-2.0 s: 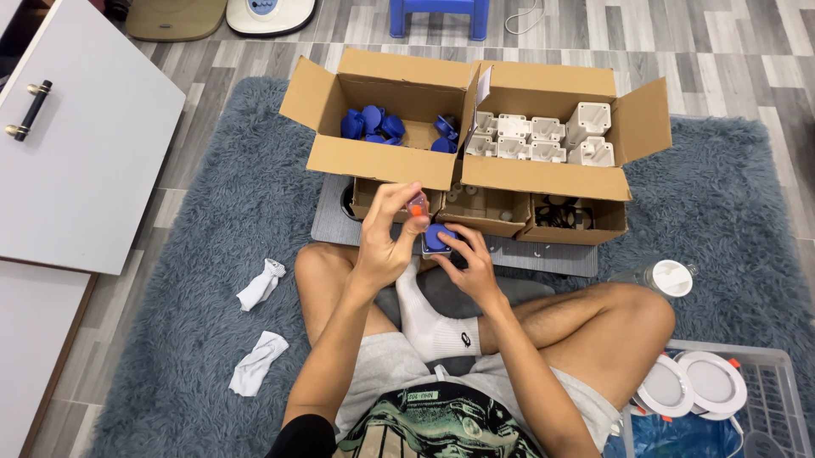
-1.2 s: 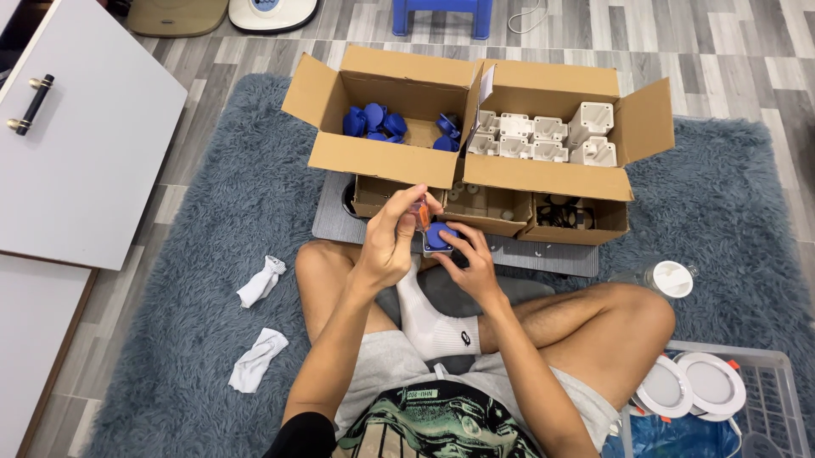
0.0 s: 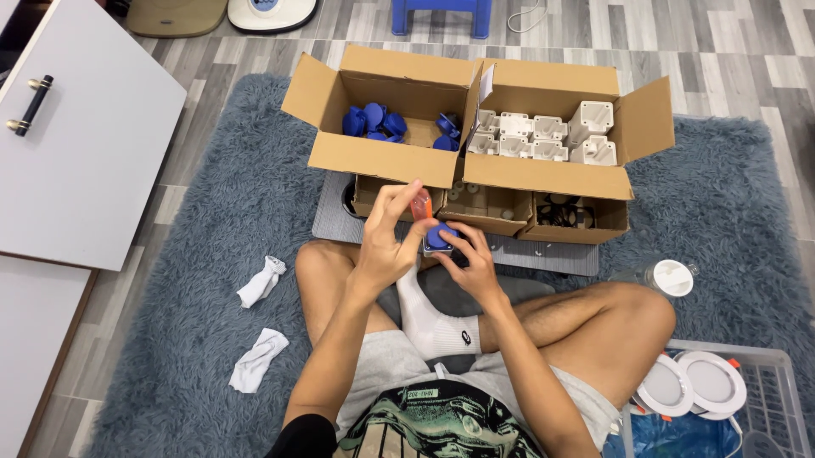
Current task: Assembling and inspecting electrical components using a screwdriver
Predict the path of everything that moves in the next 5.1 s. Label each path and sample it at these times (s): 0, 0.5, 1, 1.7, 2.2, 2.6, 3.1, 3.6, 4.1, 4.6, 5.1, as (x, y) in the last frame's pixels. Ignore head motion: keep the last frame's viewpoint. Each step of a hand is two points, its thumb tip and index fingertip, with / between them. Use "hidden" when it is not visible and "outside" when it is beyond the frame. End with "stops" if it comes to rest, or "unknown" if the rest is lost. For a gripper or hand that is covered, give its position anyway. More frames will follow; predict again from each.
orange-handled screwdriver: (422, 209) (411, 212) (438, 331) hidden hidden (419, 336) (419, 336) (419, 336) hidden hidden hidden
assembled white socket with blue cap: (439, 239) (438, 238) (436, 239) (445, 252) (449, 297) (446, 293) (459, 296) (451, 295) (458, 300) stops
left hand: (436, 222)/(422, 180) (422, 220)/(409, 178) (452, 345)/(458, 325) (447, 362)/(441, 347) (414, 280)/(446, 275) (434, 301)/(436, 271) (438, 302)/(439, 269) (448, 307)/(444, 270) (454, 325)/(446, 273) (447, 310)/(448, 279) (453, 324)/(448, 278)
right hand: (434, 251)/(440, 231) (434, 252)/(439, 231) (432, 253)/(438, 228) (447, 272)/(459, 236) (455, 316)/(466, 274) (452, 327)/(461, 269) (461, 315)/(470, 271) (453, 328)/(464, 271) (460, 318)/(470, 275) (453, 334)/(465, 279) (461, 319)/(469, 276)

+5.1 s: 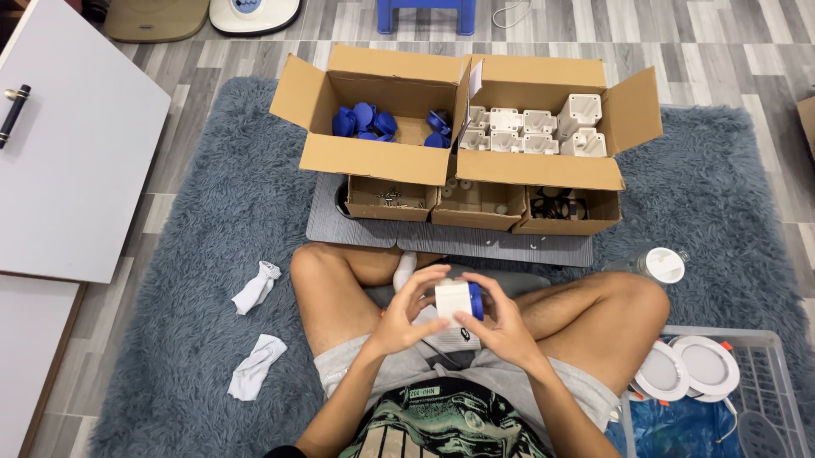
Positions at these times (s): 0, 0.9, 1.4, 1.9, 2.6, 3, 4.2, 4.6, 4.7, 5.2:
assembled white socket with blue cap: (457, 300) (457, 305) (453, 301) (452, 303) (461, 303) (456, 306) (463, 305) (465, 307) (468, 308) (603, 368)
left hand: (451, 323)/(444, 277) (452, 332)/(449, 288) (449, 325)/(443, 278) (445, 320)/(445, 279) (452, 332)/(444, 275) (438, 302)/(449, 284) (444, 308)/(452, 279) (456, 324)/(460, 290) (464, 333)/(464, 292) (475, 427)/(506, 388)
right hand: (458, 318)/(464, 274) (466, 315)/(464, 270) (453, 324)/(458, 282) (450, 327)/(461, 278) (456, 319)/(465, 283) (457, 330)/(462, 295) (464, 332)/(466, 294) (476, 324)/(475, 283) (489, 309)/(478, 282) (605, 389)/(620, 357)

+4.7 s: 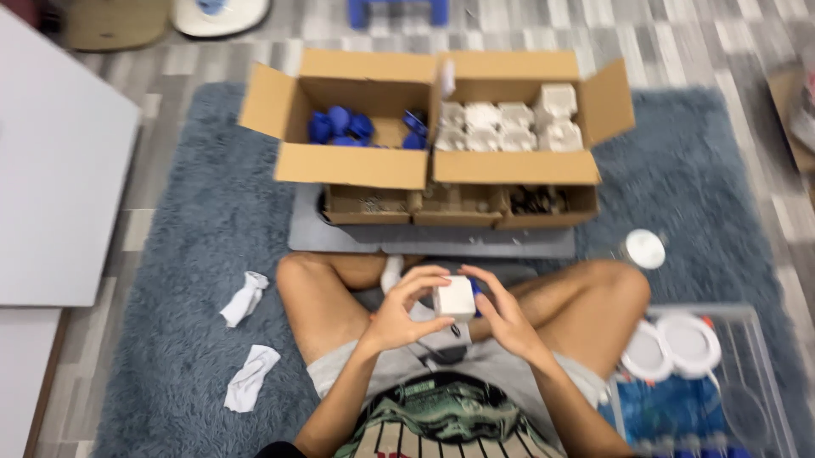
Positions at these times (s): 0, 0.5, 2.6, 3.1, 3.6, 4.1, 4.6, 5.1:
assembled white socket with blue cap: (456, 298) (592, 344) hidden hidden hidden hidden hidden hidden
blue socket cap with black insert: hidden hidden hidden hidden hidden hidden (313, 136) (352, 210)
left hand: (453, 323)/(450, 283) (470, 417)/(498, 375) (107, 364)/(107, 362) (324, 152)/(310, 141) (328, 164)/(321, 138) (328, 165)/(315, 148) (316, 143)/(306, 131) (364, 235)/(339, 228)
right hand: (476, 296)/(464, 270) (595, 363)/(607, 331) (750, 348)/(747, 354) (590, 250)/(594, 265) outside/(532, 435) (522, 427)/(546, 424) (518, 284)/(511, 266) (497, 219)/(505, 224)

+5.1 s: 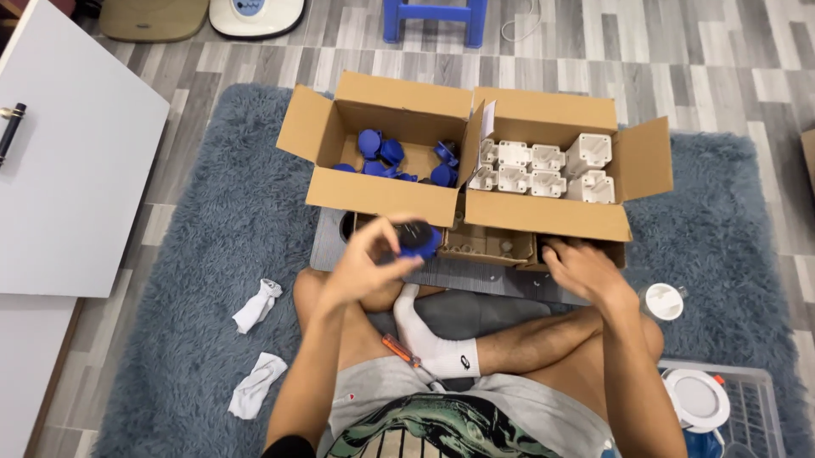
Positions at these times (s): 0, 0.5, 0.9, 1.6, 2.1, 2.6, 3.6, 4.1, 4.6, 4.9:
blue socket cap with black insert: (416, 240) (449, 300) (452, 288) (449, 279) (459, 266) (459, 266) (459, 266) (459, 266) (472, 271) (471, 275)
thin black gasket: hidden hidden hidden (575, 256) (494, 293) (478, 304) (477, 311) (472, 292) (468, 282) (467, 283)
left hand: (421, 264)/(396, 253) (460, 326)/(448, 291) (464, 311)/(450, 282) (464, 302)/(448, 276) (480, 311)/(476, 283) (462, 310)/(464, 307) (462, 317)/(465, 318) (455, 302)/(459, 303) (451, 294)/(454, 294) (452, 293)/(456, 295)
right hand: (545, 250)/(548, 253) (537, 235)/(556, 239) (560, 257)/(569, 251) (579, 261)/(574, 257) (520, 302)/(519, 298) (497, 317)/(498, 298) (490, 324)/(490, 321) (483, 303)/(479, 301) (479, 293)/(475, 291) (478, 294)/(474, 291)

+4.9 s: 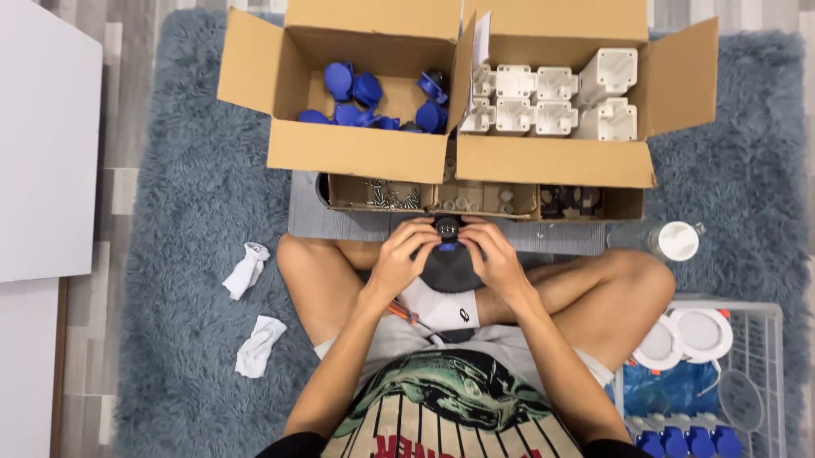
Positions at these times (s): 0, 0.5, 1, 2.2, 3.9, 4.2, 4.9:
blue socket cap with black insert: (447, 232) (444, 237) (435, 233) (428, 241) stops
thin black gasket: (447, 233) (445, 237) (439, 236) (430, 244) stops
white square socket housing: (610, 73) (610, 73) (610, 73) (610, 73) (610, 73) (610, 73) (600, 86)
left hand: (435, 237)/(439, 240) (433, 239)/(436, 242) (441, 257)/(430, 247) (447, 264)/(420, 233) unknown
right hand: (464, 236)/(459, 234) (462, 237)/(457, 236) (461, 244)/(456, 242) (450, 260)/(447, 252) (570, 422)/(507, 385) (555, 409)/(511, 365) (579, 108)/(609, 93)

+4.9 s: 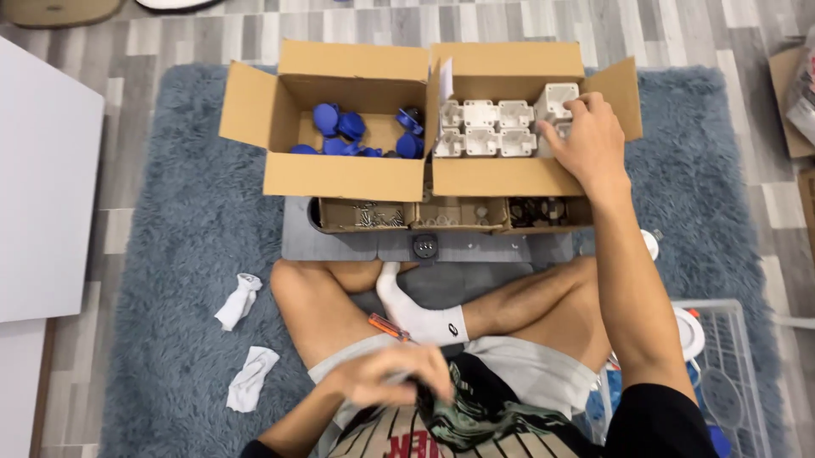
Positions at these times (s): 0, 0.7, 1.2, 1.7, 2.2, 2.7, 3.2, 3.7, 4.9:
blue socket cap with black insert: (425, 246) (425, 246) (402, 257) (405, 250) (422, 266) (431, 266) (430, 271) (385, 273) (378, 268)
thin black gasket: (425, 249) (425, 249) (404, 262) (403, 254) (427, 265) hidden hidden hidden hidden
white square socket housing: (558, 102) (540, 173) (469, 260) (455, 270) (456, 264) (452, 254) (448, 259) (400, 255) (394, 252)
left hand: (419, 397)/(440, 394) (437, 267)/(408, 229) (419, 275)/(392, 245) (409, 275)/(406, 228) (440, 295)/(420, 242) (453, 286)/(428, 242) (442, 287)/(425, 241) (407, 281)/(392, 239) (392, 260)/(381, 236)
right hand: (543, 123)/(568, 109) (558, 188)/(561, 184) (467, 285)/(485, 236) (454, 294)/(463, 251) (452, 282)/(467, 250) (446, 275)/(452, 257) (439, 283)/(451, 257) (444, 225)/(448, 205) (423, 202)/(441, 207)

